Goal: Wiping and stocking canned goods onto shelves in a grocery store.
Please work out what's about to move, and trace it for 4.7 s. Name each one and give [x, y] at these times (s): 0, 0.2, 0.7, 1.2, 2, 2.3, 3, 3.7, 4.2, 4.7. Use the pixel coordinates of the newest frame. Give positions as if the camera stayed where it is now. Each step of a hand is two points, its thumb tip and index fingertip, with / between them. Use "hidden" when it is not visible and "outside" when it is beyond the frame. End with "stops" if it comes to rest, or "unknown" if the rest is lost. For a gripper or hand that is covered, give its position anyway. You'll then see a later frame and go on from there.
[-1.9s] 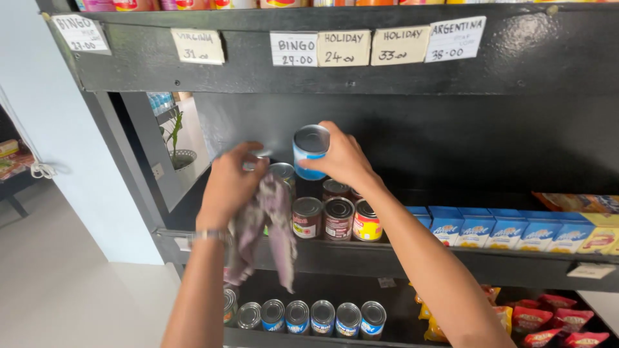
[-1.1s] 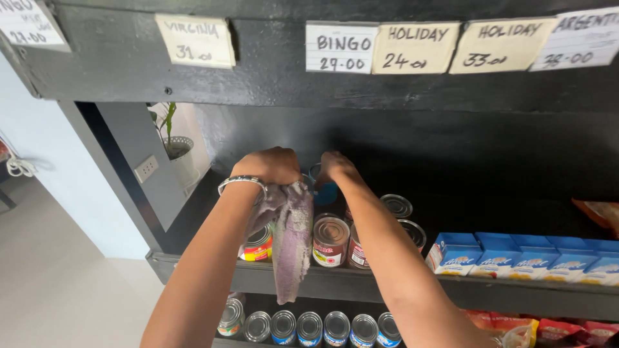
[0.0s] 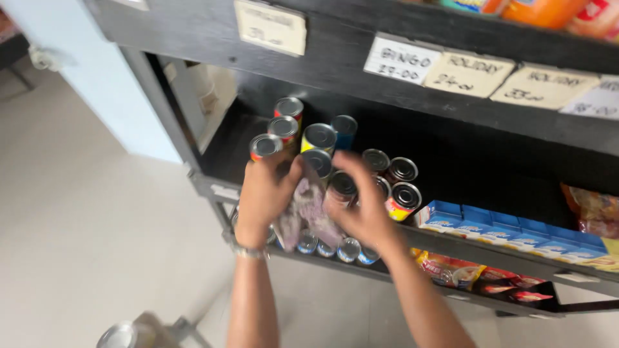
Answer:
purple wiping cloth: [308, 211] [285, 275] outside outside outside outside hidden outside outside outside
left hand: [300, 159]/[296, 161] [257, 233]/[269, 231] outside outside outside outside unknown
right hand: [327, 200]/[339, 158] [278, 292]/[288, 237] outside/[207, 327] outside/[204, 344] outside outside unknown

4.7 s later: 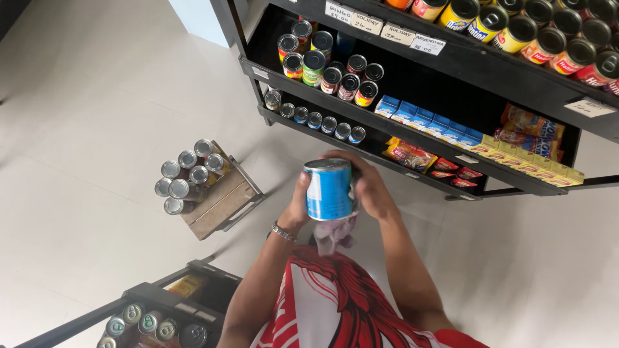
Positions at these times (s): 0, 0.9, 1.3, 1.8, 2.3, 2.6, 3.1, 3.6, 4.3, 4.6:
purple wiping cloth: [334, 234] [296, 200] [292, 156] [293, 135] [294, 116] [291, 102] [294, 87] [295, 88] [292, 93] [282, 103]
blue-labeled can: [329, 189] [292, 157] [291, 131] [299, 138] [306, 110] [318, 80] [325, 50] [321, 51] [312, 56] [312, 56]
left hand: [301, 174]/[332, 169] [285, 176]/[287, 159] [286, 143]/[287, 129] [295, 146]/[296, 127] [289, 105]/[284, 108] [282, 88]/[278, 93] [301, 69]/[311, 66] [307, 71]/[310, 70] [297, 75]/[304, 72] [272, 94]/[273, 86]
right hand: [369, 168]/[345, 144] [284, 180]/[304, 131] [289, 146]/[298, 117] [298, 148]/[304, 125] [305, 111]/[315, 84] [318, 73]/[327, 56] [323, 41]/[339, 31] [324, 50]/[330, 38] [327, 56]/[328, 45] [280, 120]/[283, 94]

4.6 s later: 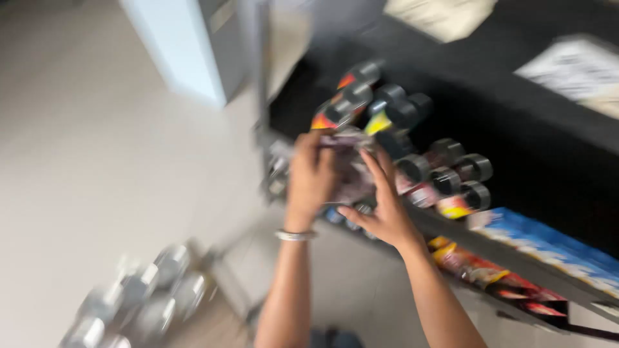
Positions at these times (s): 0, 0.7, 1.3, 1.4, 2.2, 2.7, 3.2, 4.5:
purple wiping cloth: [346, 169] [223, 314] outside [184, 341] [269, 272] [73, 121] [58, 18] [175, 6]
large maroon-labeled can: outside outside outside outside outside [113, 246] outside outside
left hand: [327, 149]/[330, 134] outside outside outside outside [116, 197]/[110, 196] outside outside
right hand: [339, 206]/[358, 153] [224, 317]/[221, 301] [193, 344]/[175, 343] outside [267, 335]/[259, 296] [46, 171]/[82, 163] [58, 43]/[45, 53] outside/[170, 6]

